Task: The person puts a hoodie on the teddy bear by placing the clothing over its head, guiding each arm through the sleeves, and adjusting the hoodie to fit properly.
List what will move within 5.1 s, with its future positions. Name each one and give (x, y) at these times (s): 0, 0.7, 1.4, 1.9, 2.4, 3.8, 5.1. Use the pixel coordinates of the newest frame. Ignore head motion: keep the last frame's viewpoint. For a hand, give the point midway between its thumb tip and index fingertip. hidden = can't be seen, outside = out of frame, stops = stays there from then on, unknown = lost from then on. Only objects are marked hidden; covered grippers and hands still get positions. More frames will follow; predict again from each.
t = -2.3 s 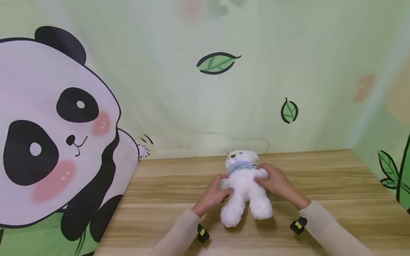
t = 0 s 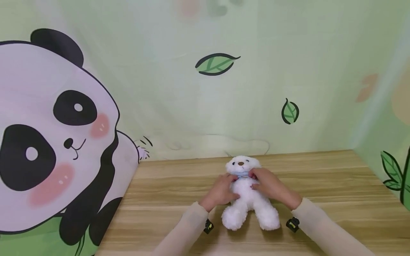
light blue toy hoodie: (243, 174) (242, 175) (247, 187) (247, 180) (248, 182) (247, 181) (245, 179)
left hand: (234, 182) (233, 182) (234, 187) (239, 183) (240, 185) (246, 186) (247, 183)
right hand: (245, 177) (243, 179) (248, 187) (247, 182) (249, 185) (253, 184) (258, 180)

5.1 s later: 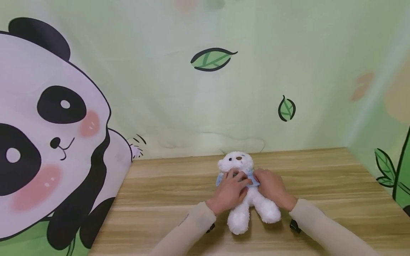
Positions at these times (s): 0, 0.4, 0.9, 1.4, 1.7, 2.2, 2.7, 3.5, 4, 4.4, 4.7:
white teddy bear: (246, 190) (246, 190) (246, 190) (245, 190) (244, 189) (243, 189) (241, 190) (239, 191) stops
right hand: (254, 178) (253, 176) (254, 178) (253, 177) (254, 180) (260, 172) (252, 171) (256, 171) (252, 172) (256, 172) (258, 172)

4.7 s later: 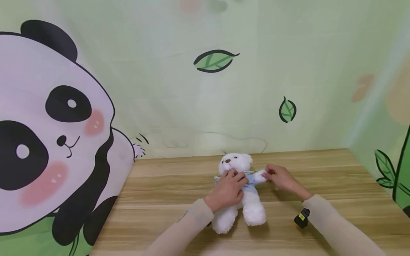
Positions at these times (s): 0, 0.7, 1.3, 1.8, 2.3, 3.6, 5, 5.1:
left hand: (238, 181) (224, 176) (218, 185) (224, 185) (223, 184) (221, 186) (214, 175) (213, 176)
right hand: (259, 172) (242, 177) (236, 181) (237, 183) (234, 182) (233, 182) (229, 185) (228, 185)

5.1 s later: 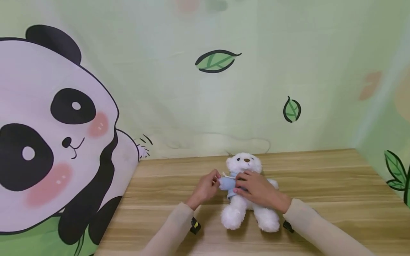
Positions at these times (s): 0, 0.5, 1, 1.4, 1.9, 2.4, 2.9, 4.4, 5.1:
left hand: (216, 176) (215, 175) (219, 177) (217, 175) (217, 177) (216, 177) (213, 175) (231, 180) (232, 187)
right hand: (231, 186) (230, 185) (229, 184) (232, 184) (264, 171) (262, 175) (272, 174) (240, 176) (244, 186)

